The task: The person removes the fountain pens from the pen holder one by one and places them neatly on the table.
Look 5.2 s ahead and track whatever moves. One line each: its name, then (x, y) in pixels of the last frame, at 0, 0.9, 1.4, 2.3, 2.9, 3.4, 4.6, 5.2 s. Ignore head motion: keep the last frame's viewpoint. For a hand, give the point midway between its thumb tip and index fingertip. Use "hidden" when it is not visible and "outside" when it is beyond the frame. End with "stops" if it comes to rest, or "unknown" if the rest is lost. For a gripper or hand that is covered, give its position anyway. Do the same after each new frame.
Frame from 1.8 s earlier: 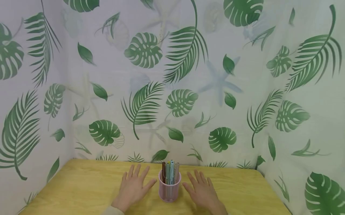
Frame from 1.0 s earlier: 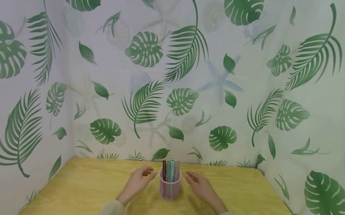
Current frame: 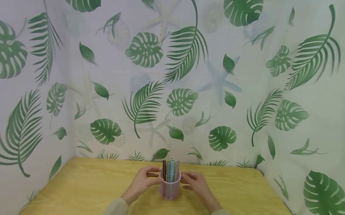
pinkish-grey fountain pen: (176, 177) (176, 177) (176, 177) (176, 177) (177, 177) (179, 171) (190, 162) (195, 174)
right hand: (187, 168) (186, 163) (185, 161) (182, 159) (183, 158) (187, 153) (199, 143) (199, 153)

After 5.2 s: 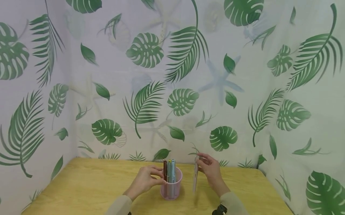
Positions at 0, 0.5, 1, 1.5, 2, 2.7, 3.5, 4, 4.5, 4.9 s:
pinkish-grey fountain pen: (196, 174) (195, 180) (195, 188) (194, 194) (193, 197) stops
right hand: (200, 153) (199, 157) (197, 163) (196, 171) (193, 175) (194, 175) (194, 175) (194, 174) (196, 170) (194, 168)

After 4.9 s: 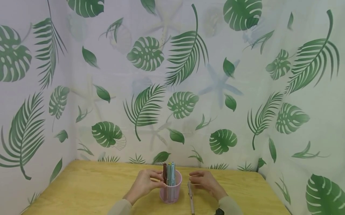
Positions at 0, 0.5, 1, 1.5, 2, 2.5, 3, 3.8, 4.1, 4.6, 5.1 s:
light blue fountain pen: (173, 183) (173, 183) (173, 183) (173, 183) (173, 183) (173, 183) (174, 183) (174, 183) (174, 183) (176, 181) (178, 175)
right hand: (194, 171) (191, 169) (188, 164) (185, 162) (181, 161) (178, 161) (179, 160) (181, 162) (180, 162) (183, 160) (186, 155)

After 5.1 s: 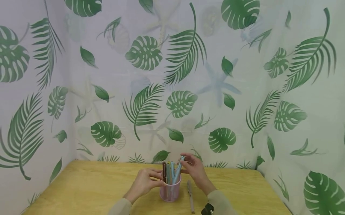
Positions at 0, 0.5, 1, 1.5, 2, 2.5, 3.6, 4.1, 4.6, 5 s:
light blue fountain pen: (177, 173) (178, 172) (178, 172) (181, 167) (187, 165) (191, 169) (198, 184) (199, 189) (199, 193) (198, 195)
right hand: (185, 154) (186, 153) (185, 154) (190, 149) (196, 147) (199, 151) (200, 161) (199, 167) (199, 172) (198, 175)

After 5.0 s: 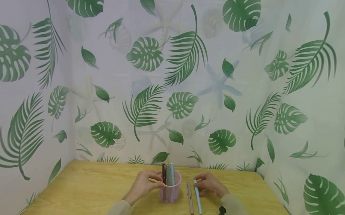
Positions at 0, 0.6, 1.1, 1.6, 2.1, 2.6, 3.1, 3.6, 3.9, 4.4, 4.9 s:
right hand: (198, 176) (198, 178) (198, 178) (199, 178) (199, 178) (200, 174) (195, 171) (188, 166) (185, 163) (183, 161) (179, 159)

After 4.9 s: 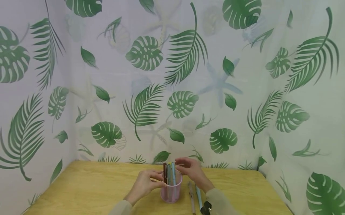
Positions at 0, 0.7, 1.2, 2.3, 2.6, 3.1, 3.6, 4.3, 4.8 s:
light blue fountain pen: (174, 180) (174, 181) (175, 182) (175, 182) (175, 182) (176, 178) (178, 175) (180, 170) (181, 170)
right hand: (180, 159) (180, 160) (182, 161) (182, 163) (182, 163) (184, 159) (186, 155) (189, 151) (189, 150)

